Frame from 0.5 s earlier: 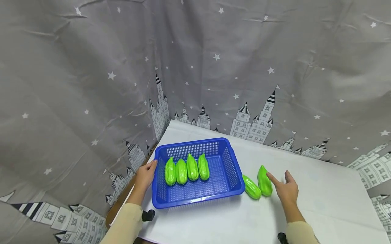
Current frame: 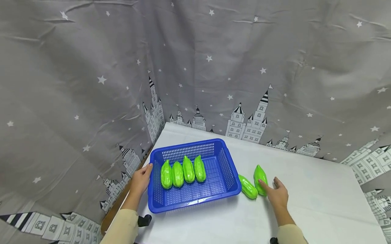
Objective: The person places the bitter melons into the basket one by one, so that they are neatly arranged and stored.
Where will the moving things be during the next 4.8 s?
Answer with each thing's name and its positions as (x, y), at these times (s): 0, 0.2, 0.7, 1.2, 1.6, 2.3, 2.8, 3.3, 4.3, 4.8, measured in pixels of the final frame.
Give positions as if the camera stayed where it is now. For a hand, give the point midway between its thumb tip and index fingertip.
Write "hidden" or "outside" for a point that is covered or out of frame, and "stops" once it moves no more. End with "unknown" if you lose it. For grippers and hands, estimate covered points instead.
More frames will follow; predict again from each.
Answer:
green bitter melon: (261, 180) (261, 179) (261, 178) (266, 171) (253, 159) (226, 154) (209, 159) (209, 165) stops
right hand: (261, 179) (257, 181) (257, 181) (261, 174) (248, 162) (221, 155) (205, 160) (204, 167) (203, 157) (218, 150)

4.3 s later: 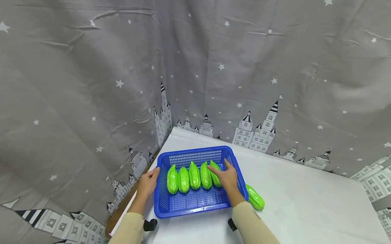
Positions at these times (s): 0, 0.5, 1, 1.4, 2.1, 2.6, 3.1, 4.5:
green bitter melon: (255, 198) (255, 198) (255, 198) (256, 196) (270, 175) (257, 180) (212, 185) (184, 204)
right hand: (210, 163) (226, 157) (258, 168) (247, 193) (263, 177) (251, 179) (209, 182) (177, 198)

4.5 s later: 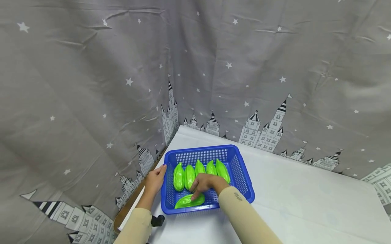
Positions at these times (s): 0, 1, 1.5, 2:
right hand: (184, 196) (188, 161) (227, 147) unknown

